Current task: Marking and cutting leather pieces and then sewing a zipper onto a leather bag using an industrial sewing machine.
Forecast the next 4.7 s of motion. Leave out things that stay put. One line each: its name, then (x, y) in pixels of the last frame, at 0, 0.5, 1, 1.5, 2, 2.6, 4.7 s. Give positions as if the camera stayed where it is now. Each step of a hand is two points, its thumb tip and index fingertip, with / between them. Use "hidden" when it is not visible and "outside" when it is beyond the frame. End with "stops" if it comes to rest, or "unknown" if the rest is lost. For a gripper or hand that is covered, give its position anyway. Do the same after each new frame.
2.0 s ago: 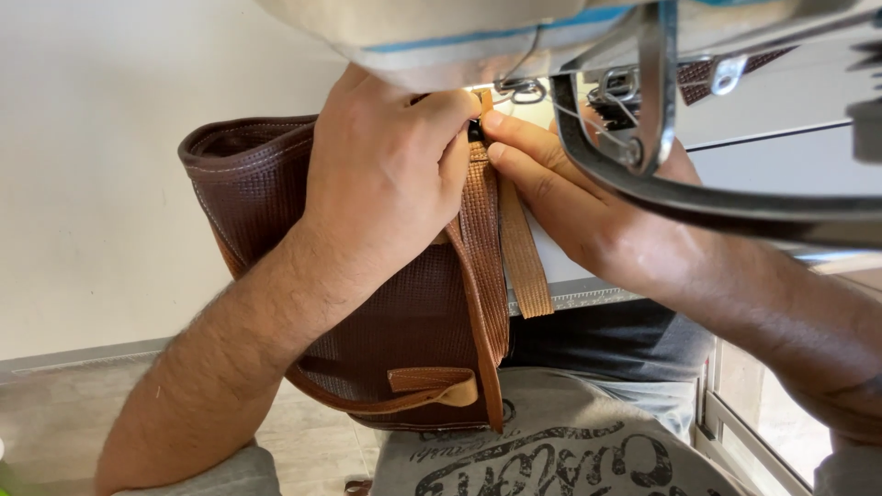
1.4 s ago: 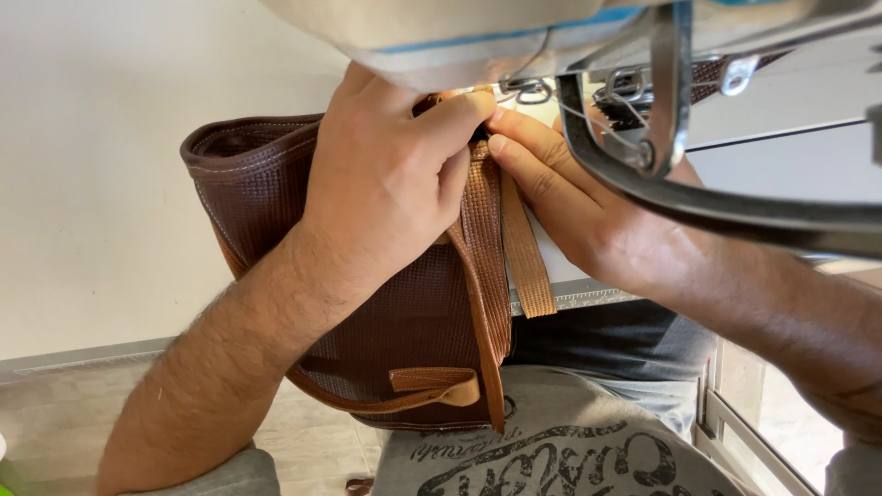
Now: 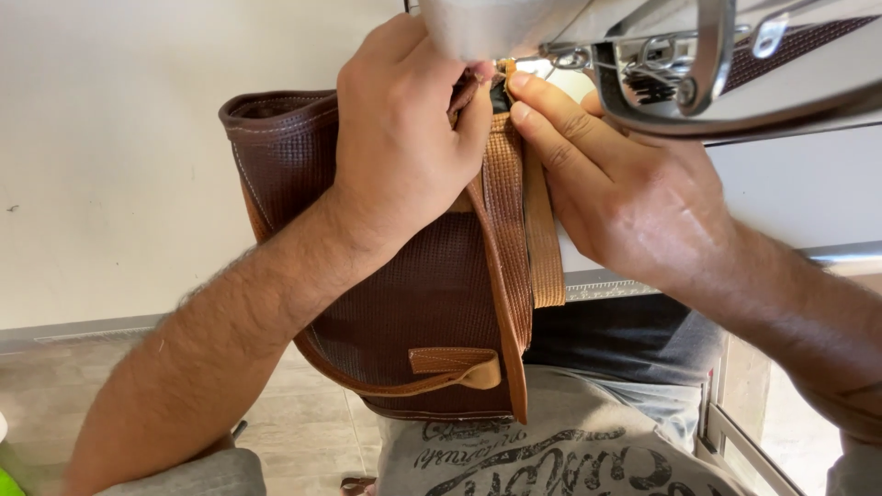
left hand: (464, 71)/(471, 70) (466, 64)/(463, 59) (473, 62)/(471, 57) (478, 64)/(473, 75) (483, 51)/(453, 80) (469, 60)/(466, 80) (477, 46)/(449, 52)
right hand: (543, 151)/(523, 105) (545, 135)/(516, 95) (542, 139)/(515, 96) (540, 142)/(512, 92) (540, 139)/(516, 86) (538, 140)/(518, 85) (537, 151)/(524, 112)

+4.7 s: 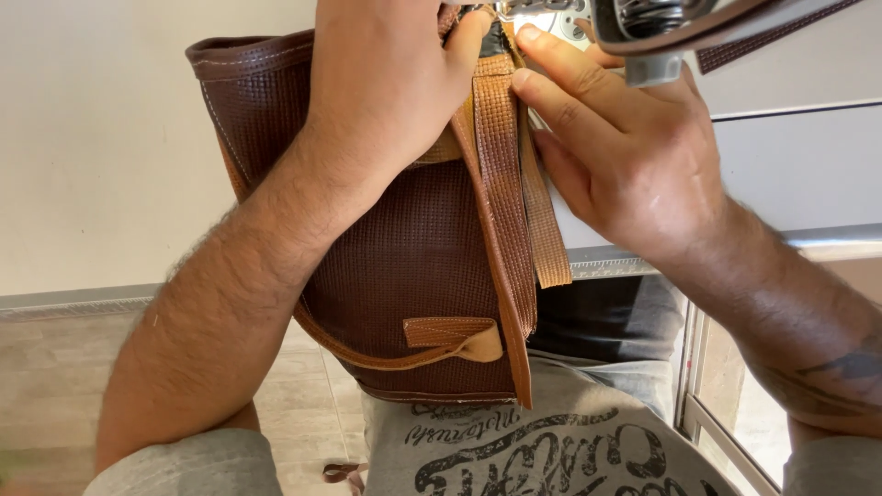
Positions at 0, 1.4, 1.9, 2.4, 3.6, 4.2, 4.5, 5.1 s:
right hand: (532, 115)/(519, 73) (540, 94)/(510, 65) (537, 108)/(523, 76) (556, 107)/(542, 105) (563, 133)/(532, 77) (549, 114)/(545, 119) (551, 112)/(545, 119) (546, 124)/(539, 131)

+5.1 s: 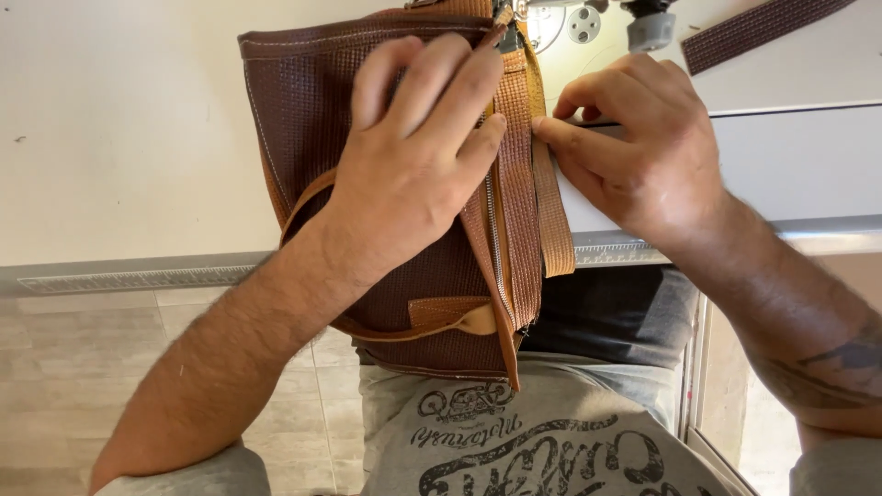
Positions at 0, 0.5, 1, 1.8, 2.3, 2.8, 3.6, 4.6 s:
left hand: (506, 93)/(484, 115) (497, 213)/(525, 112) (474, 199)/(517, 111) (476, 201)/(514, 121) (478, 202)/(512, 119) (490, 168)/(491, 72) (499, 166)/(501, 73) (522, 146)/(505, 30)
right hand: (546, 117)/(539, 122) (550, 179)/(548, 184) (553, 195)/(547, 200) (555, 115)/(528, 80) (550, 106)/(520, 83) (562, 114)/(522, 81) (561, 104)/(530, 76) (546, 105)/(519, 66)

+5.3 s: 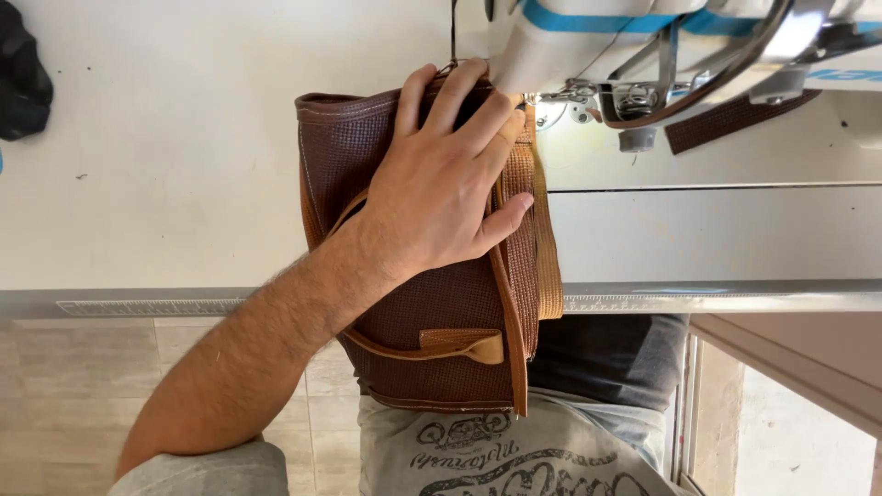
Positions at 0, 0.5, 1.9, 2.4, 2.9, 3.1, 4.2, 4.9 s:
left hand: (535, 201)/(516, 120) (530, 204)/(537, 128) (509, 194)/(525, 127) (514, 194)/(538, 127) (509, 187)/(540, 129) (509, 188)/(534, 133) stops

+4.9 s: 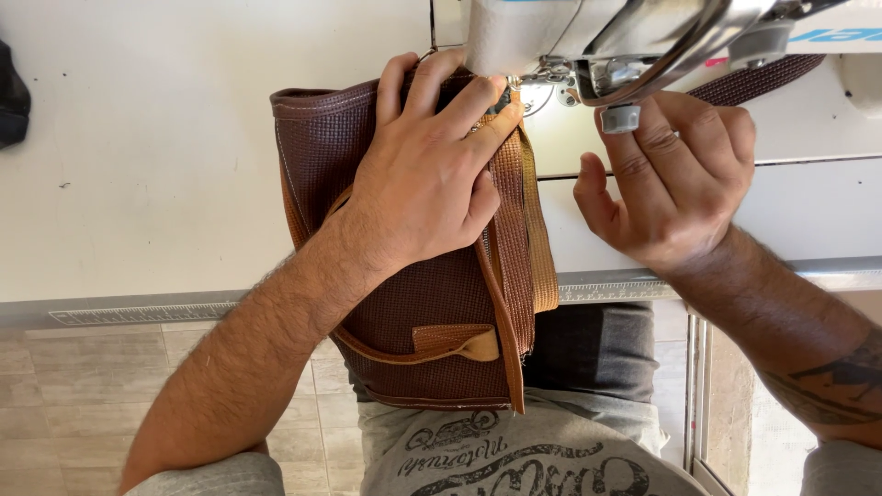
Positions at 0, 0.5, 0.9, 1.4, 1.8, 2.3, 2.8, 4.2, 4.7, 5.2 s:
left hand: (485, 172)/(510, 110) (485, 173)/(508, 114) (486, 173)/(510, 112) (487, 172)/(509, 111) (485, 173)/(508, 112) (486, 174)/(509, 112) (483, 173)/(505, 115) (481, 175)/(502, 124) (474, 180)/(495, 127) (493, 190)/(496, 144)
right hand: (592, 154)/(605, 114) (595, 157)/(598, 123) (587, 155)/(595, 112) (533, 215)/(575, 105) (585, 157)/(600, 110) (565, 168)/(572, 140) (542, 160)/(536, 134) (550, 172)/(532, 160) (549, 184)/(535, 164) (550, 156)/(543, 143)

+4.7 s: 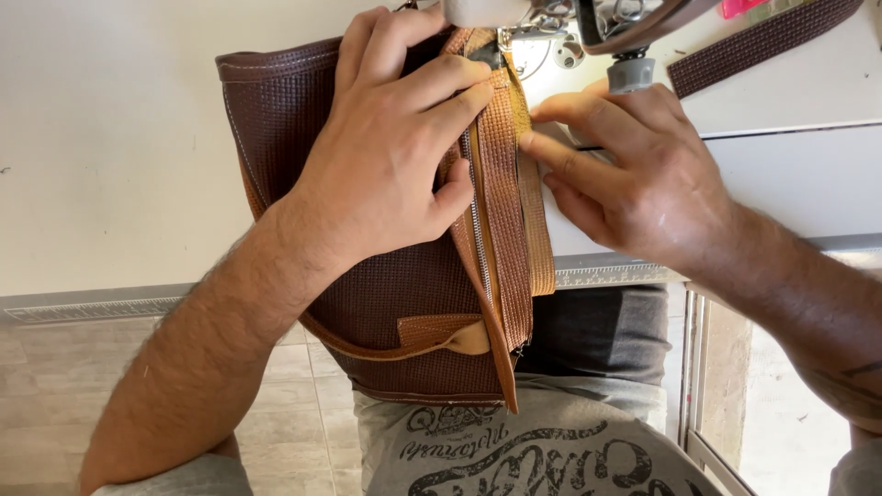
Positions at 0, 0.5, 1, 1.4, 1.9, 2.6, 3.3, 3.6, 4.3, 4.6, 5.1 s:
brown leather bag: (383, 218) (405, 225) stops
tan leather binding strip: (529, 182) (542, 185) (548, 184) (551, 179) (549, 183) (543, 182) (539, 181) (535, 181) (536, 173) stops
left hand: (459, 156)/(480, 93) (480, 167)/(483, 114) (476, 162)/(489, 113) (473, 165)/(487, 120) (481, 167)/(480, 121) (472, 159)/(485, 114) (457, 157)/(501, 105) (463, 153)/(501, 111) (469, 155)/(502, 107) (466, 164)/(501, 106) (476, 176)/(503, 95)
right hand: (543, 159)/(527, 137) (544, 126)/(536, 112) (526, 74)/(535, 77) (530, 73)/(537, 81) (524, 73)/(534, 88) (557, 136)/(547, 124) (553, 209)/(538, 189) (554, 249)/(537, 241) (555, 208)/(555, 194) (549, 147)/(521, 106) (553, 119)/(525, 90)

